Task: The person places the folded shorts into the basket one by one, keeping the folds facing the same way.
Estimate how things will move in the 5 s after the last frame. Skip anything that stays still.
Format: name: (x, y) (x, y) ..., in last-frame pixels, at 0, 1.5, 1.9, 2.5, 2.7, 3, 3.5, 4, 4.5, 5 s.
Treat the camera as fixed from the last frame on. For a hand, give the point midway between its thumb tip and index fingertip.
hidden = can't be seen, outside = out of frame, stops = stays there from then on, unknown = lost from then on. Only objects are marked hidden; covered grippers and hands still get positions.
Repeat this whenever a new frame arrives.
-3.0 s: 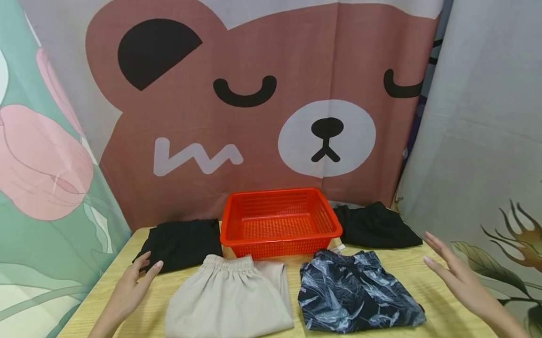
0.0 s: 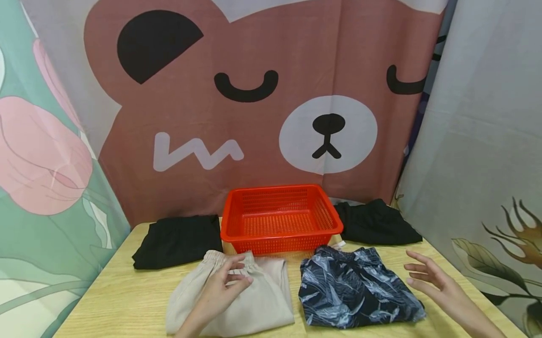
left hand: (252, 268) (285, 278) (295, 280) (307, 279) (310, 281) (313, 283) (321, 279) (326, 281) (329, 279) (329, 278)
right hand: (410, 263) (406, 277) (404, 278) (400, 279) (399, 278) (398, 279) (396, 278) (395, 278) (392, 277) (387, 279)

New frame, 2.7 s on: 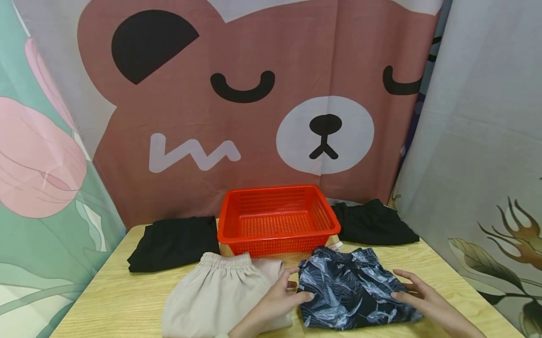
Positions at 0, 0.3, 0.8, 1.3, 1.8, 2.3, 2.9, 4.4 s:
left hand: (308, 282) (311, 284) (319, 280) (324, 282) (327, 281) (327, 279) (327, 284) (328, 291)
right hand: (396, 278) (396, 279) (393, 278) (392, 278) (389, 278) (385, 279) (384, 283) (395, 287)

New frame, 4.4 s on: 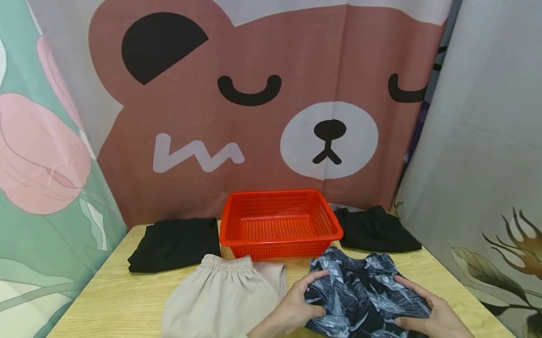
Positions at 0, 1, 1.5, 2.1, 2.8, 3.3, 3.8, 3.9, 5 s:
dark blue leaf-print shorts: (362, 296) (365, 288) (355, 277) (337, 265) (314, 254) (304, 246) (298, 243) (298, 242) (290, 232)
left hand: (330, 296) (327, 285) (317, 273) (302, 262) (281, 250) (271, 243) (266, 240) (266, 240) (261, 230)
right hand: (398, 294) (402, 282) (393, 271) (372, 261) (350, 248) (339, 240) (332, 236) (332, 236) (323, 226)

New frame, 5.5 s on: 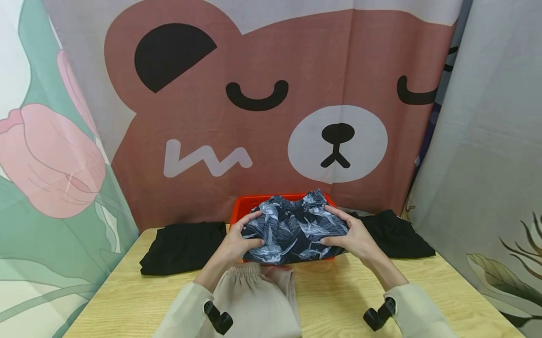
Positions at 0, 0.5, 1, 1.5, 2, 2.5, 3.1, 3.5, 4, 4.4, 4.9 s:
dark blue leaf-print shorts: (294, 230) (292, 225) (292, 218) (288, 214) (287, 216) (287, 217) (286, 223) (286, 225) (286, 228) stops
left hand: (265, 227) (264, 220) (265, 212) (262, 211) (262, 212) (263, 216) (265, 223) (267, 227) (267, 231) stops
right hand: (326, 224) (324, 218) (322, 211) (318, 208) unknown

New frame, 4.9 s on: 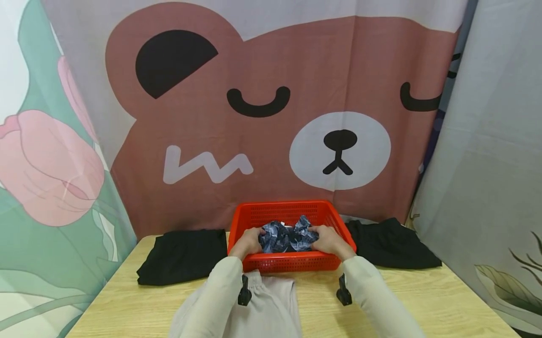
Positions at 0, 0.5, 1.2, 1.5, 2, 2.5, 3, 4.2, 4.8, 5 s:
left hand: (266, 243) (265, 244) (266, 238) (266, 234) (266, 230) (266, 226) (261, 225) (228, 231) (208, 248) (205, 255)
right hand: (311, 238) (311, 239) (313, 233) (314, 232) (314, 228) (312, 226) (316, 225) (333, 227) (333, 242) (330, 248)

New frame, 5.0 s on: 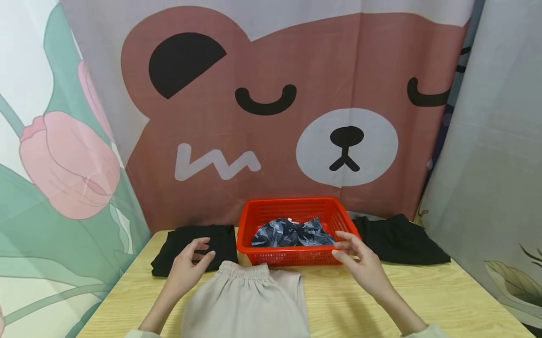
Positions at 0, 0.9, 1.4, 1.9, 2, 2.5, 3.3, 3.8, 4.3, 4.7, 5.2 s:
left hand: (215, 247) (207, 277) (209, 284) (212, 285) (212, 285) (215, 284) (220, 283) (221, 285) (223, 290) (223, 293) (222, 295)
right hand: (336, 242) (324, 270) (317, 283) (312, 289) (311, 290) (305, 293) (292, 293) (287, 296) (285, 299) (285, 303) (286, 305)

